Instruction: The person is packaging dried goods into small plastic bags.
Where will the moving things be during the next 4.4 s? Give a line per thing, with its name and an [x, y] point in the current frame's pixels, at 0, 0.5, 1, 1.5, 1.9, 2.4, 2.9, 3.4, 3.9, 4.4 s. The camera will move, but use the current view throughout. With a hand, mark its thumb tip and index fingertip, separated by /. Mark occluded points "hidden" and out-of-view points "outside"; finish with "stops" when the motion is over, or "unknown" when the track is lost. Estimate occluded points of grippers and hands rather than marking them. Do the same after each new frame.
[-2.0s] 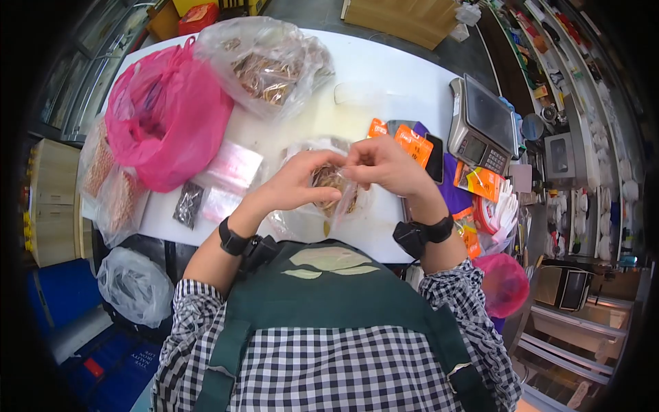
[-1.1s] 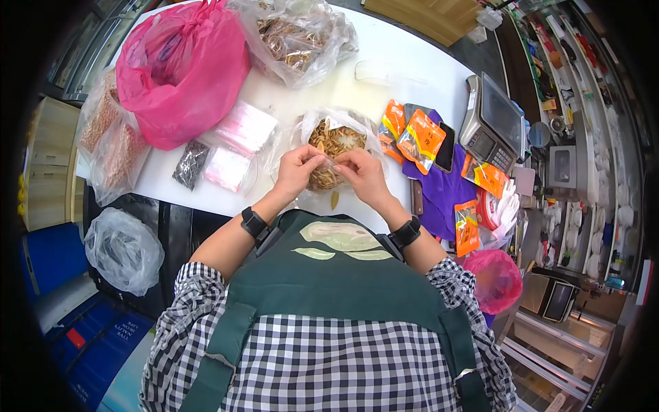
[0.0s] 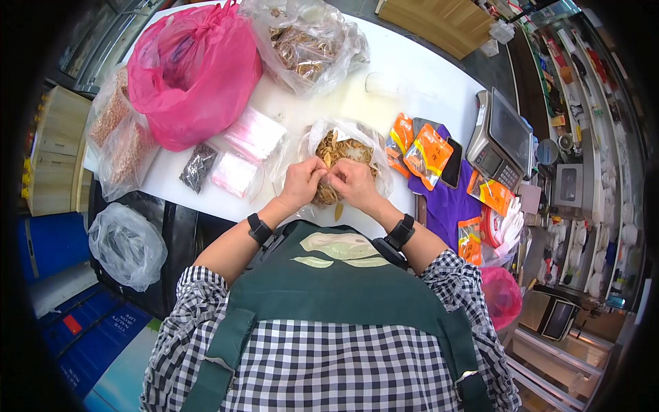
small clear zip bag of dried herbs: [325, 187] [325, 183] [324, 179] [317, 171] [326, 177] [327, 156] [324, 91] [303, 51] stops
left hand: [322, 168]/[322, 168] [326, 168]/[323, 167] [316, 160]/[316, 161] [304, 151]/[304, 154] [324, 161]/[320, 160] [313, 138]/[310, 137] [303, 75]/[306, 81] [290, 64]/[290, 62] [277, 194]/[272, 181] [294, 203]/[285, 183]
right hand: [328, 176]/[333, 176] [333, 173]/[338, 175] [347, 178]/[351, 179] [364, 174]/[365, 165] [332, 165]/[338, 162] [342, 148]/[351, 148] [402, 126]/[402, 133] [378, 152]/[378, 158] [347, 194]/[348, 193] [339, 190]/[339, 189]

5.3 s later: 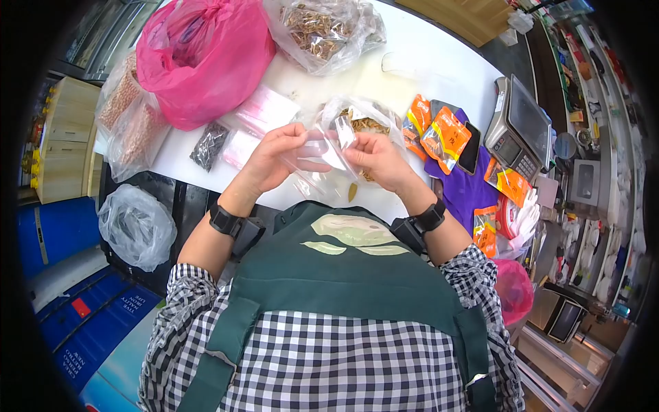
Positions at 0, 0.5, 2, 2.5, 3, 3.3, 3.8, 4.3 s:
small clear zip bag: [323, 152] [331, 132] [342, 146] [346, 128] [341, 145] [322, 156] [314, 160] [318, 166]
left hand: [299, 136]/[303, 147] [324, 138]/[320, 141] [342, 129]/[340, 139] [320, 131]/[317, 128] [317, 136]/[333, 137] [308, 147]/[332, 145] [308, 149]/[311, 149] [312, 156]/[325, 156]
right hand: [344, 149]/[340, 152] [353, 135]/[358, 123] [347, 136]/[342, 137] [371, 126]/[375, 129] [361, 136]/[366, 135] [356, 154]/[359, 131] [377, 139]/[380, 118] [372, 123]/[371, 118]

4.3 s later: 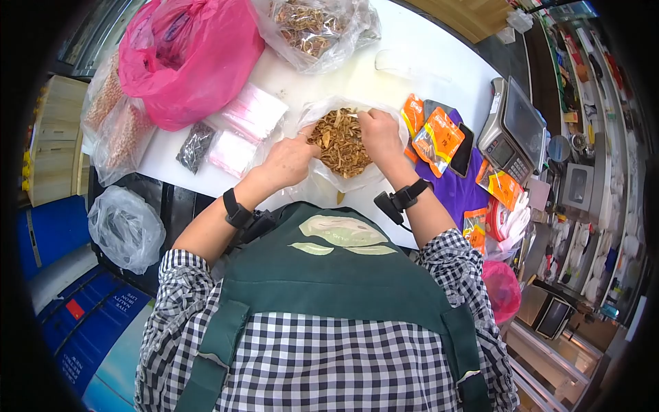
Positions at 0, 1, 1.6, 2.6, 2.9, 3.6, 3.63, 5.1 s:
small clear zip bag: [306, 170] [314, 169] [333, 166] [334, 141] [340, 145] [342, 146] stops
open white plastic bag of dried herbs: [342, 142] [347, 145] [350, 153] stops
left hand: [300, 161]/[314, 160] [315, 149]/[321, 139] [317, 156]/[341, 151] [324, 141]/[339, 123] [331, 150]/[347, 133] [342, 150]/[351, 132] [342, 149]/[352, 131] [335, 147]/[348, 122]
right hand: [363, 125]/[362, 120] [350, 165]/[357, 127] [349, 172]/[355, 131] [346, 174]/[337, 148] [356, 167]/[350, 148] [350, 153]/[347, 138] [349, 153]/[347, 138] [354, 140]/[358, 131]

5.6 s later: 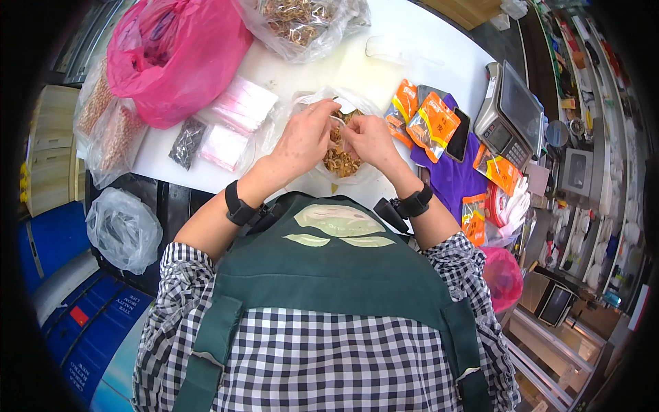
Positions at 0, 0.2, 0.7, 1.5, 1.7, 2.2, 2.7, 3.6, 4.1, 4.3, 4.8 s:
small clear zip bag: [336, 134] [334, 131] [322, 128] [315, 125] [314, 124] [311, 124] [314, 129] [332, 133] stops
left hand: [328, 129]/[336, 105] [326, 124]/[334, 100] [309, 117]/[320, 108] [302, 119]/[318, 105] [300, 120]/[315, 106] [296, 119]/[309, 106] [300, 129]/[314, 114] [328, 136]/[343, 115] [324, 135]/[339, 110] stops
right hand: [345, 131]/[348, 139] [347, 129]/[346, 140] [346, 138]/[353, 133] [340, 153]/[352, 118] [334, 163]/[342, 128] [325, 163]/[312, 142] [329, 158]/[319, 146] [349, 142]/[345, 127] [335, 126]/[333, 123] [334, 131]/[339, 123] [338, 122]/[335, 118]

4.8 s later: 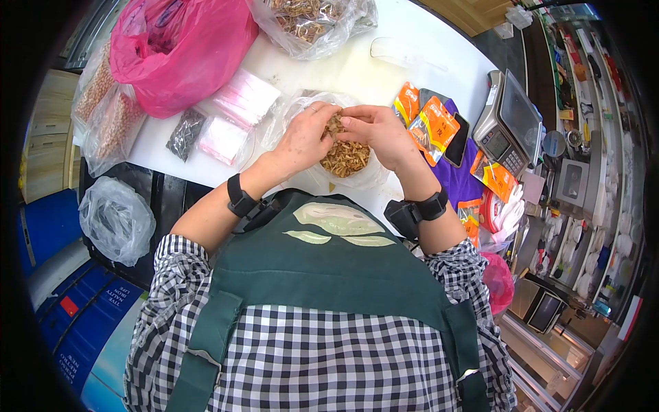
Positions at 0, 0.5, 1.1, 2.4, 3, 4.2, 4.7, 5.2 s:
small clear zip bag: [334, 128] [327, 127] [333, 120] [316, 112] [319, 117] [330, 127] [325, 122] [320, 119]
left hand: [326, 133]/[339, 110] [319, 128]/[331, 109] [321, 120]/[333, 101] [302, 111]/[314, 87] [304, 118]/[316, 98] [324, 131]/[336, 107] [316, 122]/[328, 102] [307, 121]/[318, 101]
right hand: [342, 121]/[339, 116] [349, 120]/[339, 117] [342, 169]/[341, 130] [321, 158]/[306, 144] [338, 152]/[329, 142] [333, 127]/[337, 120] [344, 116]/[335, 111] [342, 169]/[337, 137]

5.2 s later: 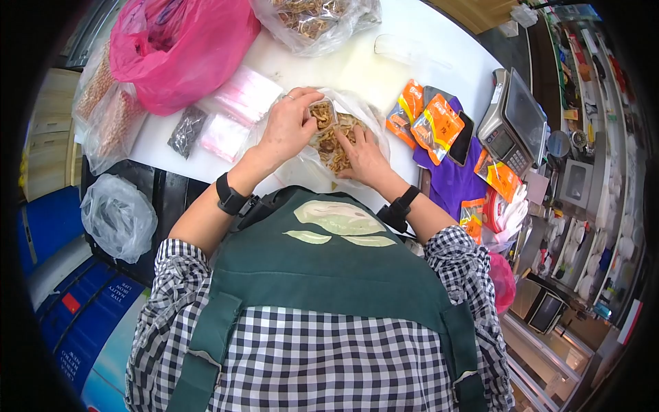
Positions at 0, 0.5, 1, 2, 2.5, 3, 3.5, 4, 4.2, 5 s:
small clear zip bag: [322, 116] [321, 116] [324, 118] [324, 120] [328, 127] [326, 125] [322, 124] [321, 121] [321, 118] [336, 124]
left hand: [309, 119]/[320, 98] [307, 118]/[319, 97] [311, 120]/[324, 98] [314, 121]/[326, 100] [320, 127]/[336, 104] [314, 126]/[330, 103] [310, 123]/[326, 103] [308, 120]/[324, 97] [305, 115]/[320, 93] [326, 126]/[316, 85]
right hand: [344, 167]/[340, 134] [330, 164]/[316, 144] [335, 153]/[328, 142] [344, 149]/[338, 137] [336, 124]/[330, 114] [333, 115]/[331, 111] [336, 127]/[326, 115] [342, 131]/[329, 117] [365, 119]/[353, 108] [361, 129]/[364, 125]

